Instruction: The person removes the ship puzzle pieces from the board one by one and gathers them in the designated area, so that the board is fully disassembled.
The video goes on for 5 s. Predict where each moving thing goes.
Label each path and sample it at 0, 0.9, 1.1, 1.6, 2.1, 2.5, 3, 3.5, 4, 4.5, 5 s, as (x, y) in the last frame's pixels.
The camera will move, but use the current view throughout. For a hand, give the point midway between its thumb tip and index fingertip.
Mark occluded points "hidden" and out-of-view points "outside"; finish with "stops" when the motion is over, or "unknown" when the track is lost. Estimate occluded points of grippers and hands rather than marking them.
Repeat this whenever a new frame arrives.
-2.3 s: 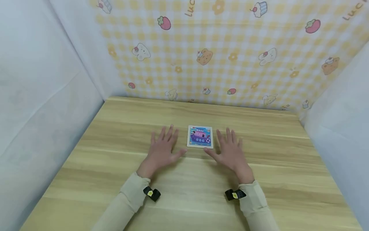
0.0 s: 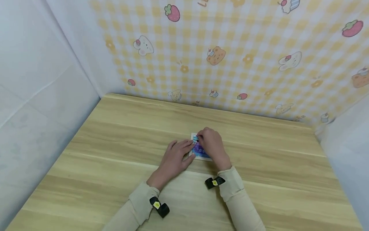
teal and white striped puzzle piece: (196, 139) (196, 140) (196, 139) (196, 139) (196, 137) (196, 137) (196, 138) (197, 138) (197, 138) (208, 135) (228, 146)
right hand: (196, 137) (198, 137) (198, 138) (196, 136) (197, 134) (197, 134) (197, 134) (196, 136) (196, 136) (208, 134) (229, 144)

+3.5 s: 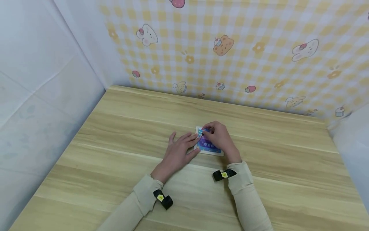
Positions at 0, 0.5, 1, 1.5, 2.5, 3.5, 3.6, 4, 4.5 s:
teal and white striped puzzle piece: (201, 133) (201, 133) (213, 129) (234, 141) stops
right hand: (201, 131) (201, 130) (213, 128) (235, 139) (236, 140) (235, 143) (234, 143) (234, 144) (234, 136)

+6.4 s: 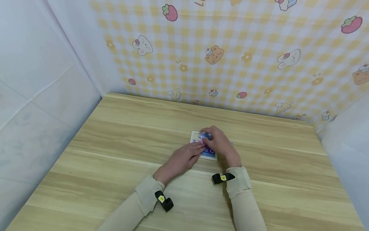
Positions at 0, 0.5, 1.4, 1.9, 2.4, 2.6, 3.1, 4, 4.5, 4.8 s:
blue puzzle piece with ship windows: (204, 137) (204, 137) (245, 146) (246, 148) stops
right hand: (200, 136) (203, 137) (246, 144) (248, 146) (248, 146) (248, 146) (248, 146) (214, 139) (206, 141) (206, 141)

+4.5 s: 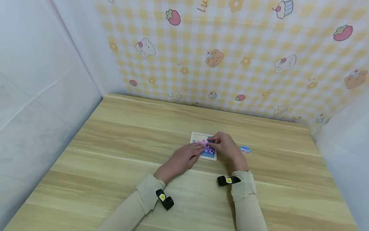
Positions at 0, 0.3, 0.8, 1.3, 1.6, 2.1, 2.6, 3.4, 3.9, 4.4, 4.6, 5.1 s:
light blue sky puzzle piece: (210, 139) (211, 139) (211, 139) (219, 133) (251, 137) (262, 150) stops
right hand: (206, 142) (206, 142) (206, 143) (218, 132) (250, 138) (263, 148) (262, 149) (271, 144) (255, 132) (199, 135) (198, 137) (195, 142)

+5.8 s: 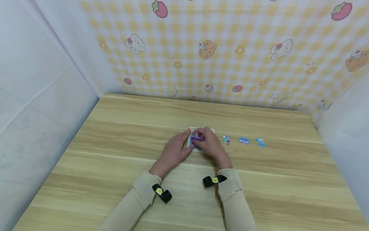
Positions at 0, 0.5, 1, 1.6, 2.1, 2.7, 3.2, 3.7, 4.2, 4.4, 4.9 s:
purple ship bow puzzle piece: (196, 138) (197, 138) (225, 146) (227, 151) stops
right hand: (191, 138) (192, 135) (225, 146) (228, 149) (228, 149) (229, 148) (218, 137) (197, 138) (197, 138) (197, 138) (200, 134)

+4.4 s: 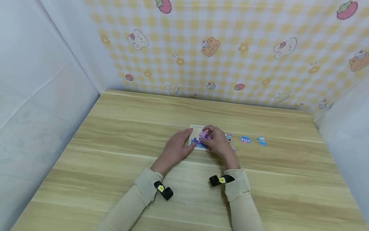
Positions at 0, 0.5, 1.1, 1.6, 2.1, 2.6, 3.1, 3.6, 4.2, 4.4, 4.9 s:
pink ship cabin puzzle piece: (205, 135) (204, 134) (248, 152) stops
right hand: (199, 136) (201, 132) (247, 150) (246, 149) (246, 149) (247, 149) (247, 144) (210, 136) (205, 139) stops

